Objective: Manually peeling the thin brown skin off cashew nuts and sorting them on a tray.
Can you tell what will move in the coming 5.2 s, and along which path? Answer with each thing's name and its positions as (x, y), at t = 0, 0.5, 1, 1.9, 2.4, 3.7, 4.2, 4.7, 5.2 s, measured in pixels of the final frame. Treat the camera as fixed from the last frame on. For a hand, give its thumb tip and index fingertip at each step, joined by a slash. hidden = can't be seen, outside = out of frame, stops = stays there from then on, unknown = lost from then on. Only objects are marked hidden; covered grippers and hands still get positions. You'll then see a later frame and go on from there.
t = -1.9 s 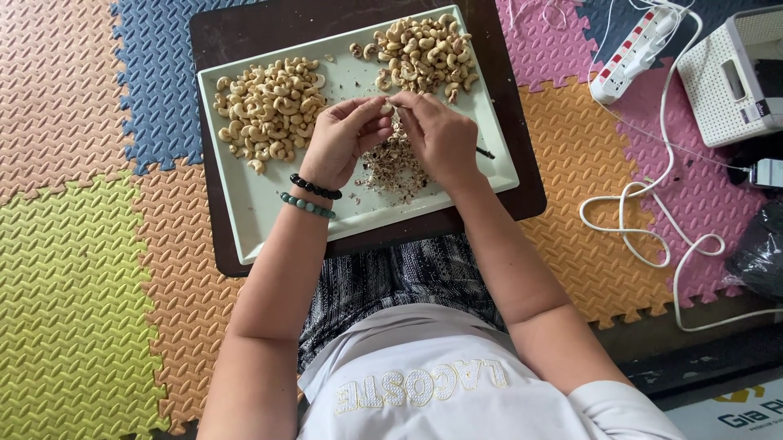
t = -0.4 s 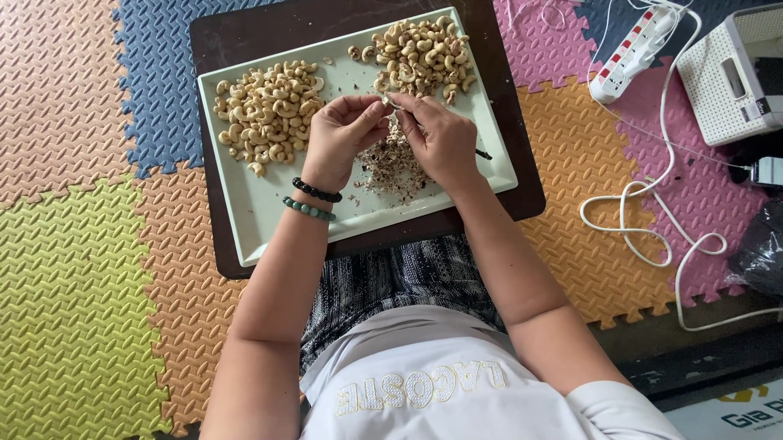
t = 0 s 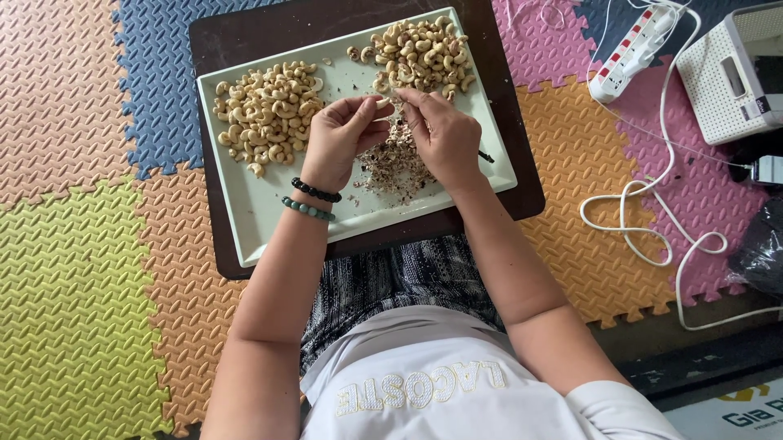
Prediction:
small black-handled peeling knife: (444, 130) (442, 130) (444, 131) (462, 124) (443, 131) (439, 132) (439, 128) (440, 130) (449, 128)
cashew nut: (384, 103) (385, 101) (386, 99) (353, 92) (335, 87) stops
left hand: (370, 100)/(376, 100) (379, 106)/(376, 102) (382, 108)/(377, 100) (386, 93)/(390, 97) (381, 100)/(386, 81) (386, 103)/(385, 92) (383, 99)/(385, 88) (391, 107)/(389, 91) (384, 102)/(389, 102)
right hand: (410, 106)/(400, 90) (407, 109)/(398, 95) (410, 106)/(401, 91) (440, 90)/(437, 75) (411, 111)/(408, 95) (406, 106)/(395, 101) (408, 104)/(398, 96) (403, 108)/(394, 89) (408, 112)/(397, 92)

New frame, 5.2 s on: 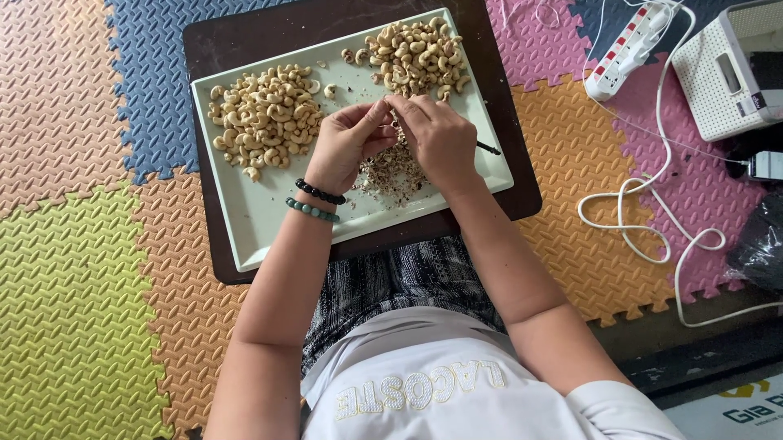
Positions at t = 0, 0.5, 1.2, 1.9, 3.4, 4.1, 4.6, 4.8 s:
small black-handled peeling knife: (445, 131) (441, 126) (442, 125) (436, 127) (434, 134) stops
cashew nut: (346, 55) (346, 55) (346, 60) (384, 88) (382, 107) (376, 105) stops
left hand: (380, 105)/(385, 106) (372, 106)/(385, 97) (338, 59)/(349, 52) (377, 96)/(382, 80) (384, 120)/(377, 101) (366, 102)/(370, 93) (378, 113)/(371, 88) (379, 114)/(372, 87)
right hand: (404, 115)/(393, 96) (412, 103)/(406, 79) (413, 100)/(418, 74) (408, 106)/(408, 81) (395, 118)/(384, 105) stops

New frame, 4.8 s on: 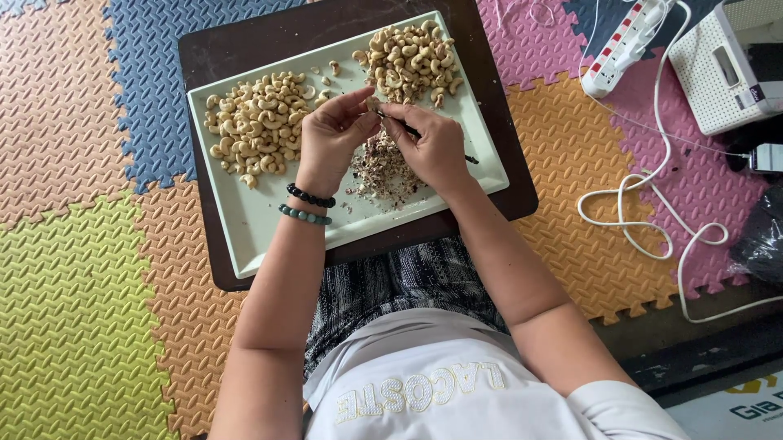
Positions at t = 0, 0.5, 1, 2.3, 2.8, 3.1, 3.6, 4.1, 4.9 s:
left hand: (375, 114)/(368, 88) (372, 116)/(371, 92) (370, 115)/(373, 96) (368, 111)/(366, 95) (368, 114)/(372, 96) stops

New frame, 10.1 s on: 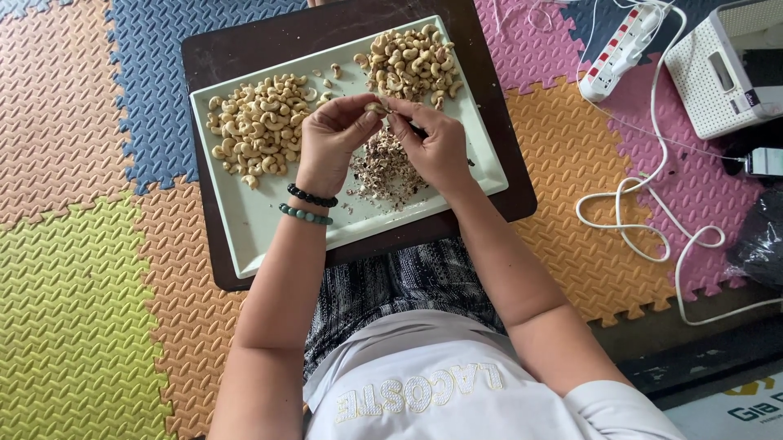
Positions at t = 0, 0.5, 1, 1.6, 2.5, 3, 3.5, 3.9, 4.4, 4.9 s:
cashew nut piece: (335, 70) (335, 70) (335, 70) (335, 70) (383, 104) (373, 108) stops
left hand: (373, 113)/(368, 96) (375, 115)/(369, 101) (374, 111)/(370, 98) (310, 77)/(314, 73) (373, 114)/(372, 98) (366, 110)/(367, 96) (373, 116)/(366, 94) (374, 117)/(368, 97) (375, 119)/(364, 96) (376, 118)/(368, 104)
right hand: (393, 117)/(386, 103) (390, 117)/(383, 107) (389, 115)/(385, 106) (404, 110)/(402, 91) (396, 112)/(388, 98) (390, 116)/(380, 109) stops

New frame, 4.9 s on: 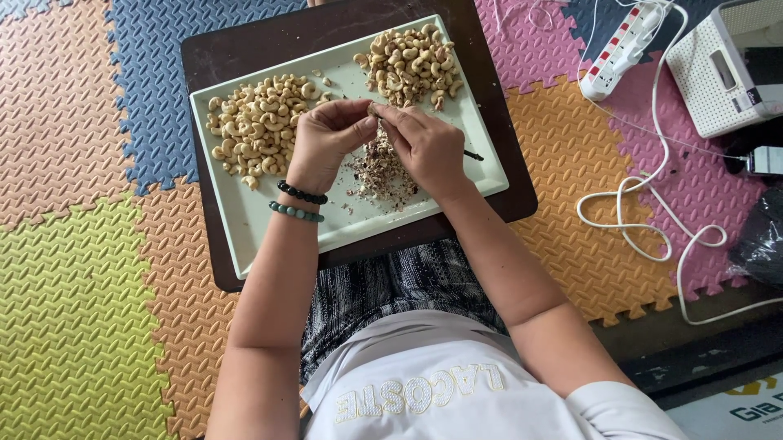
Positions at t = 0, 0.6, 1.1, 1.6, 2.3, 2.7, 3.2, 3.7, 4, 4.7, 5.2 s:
left hand: (375, 120)/(367, 105) (367, 113)/(369, 100) (370, 117)/(371, 106) (369, 115)/(369, 95) (367, 115)/(368, 100) (369, 118)/(370, 102) (372, 118)/(372, 100) (374, 118)/(374, 99) (365, 105)/(366, 95) (375, 112)/(371, 89) (373, 113)/(371, 91)

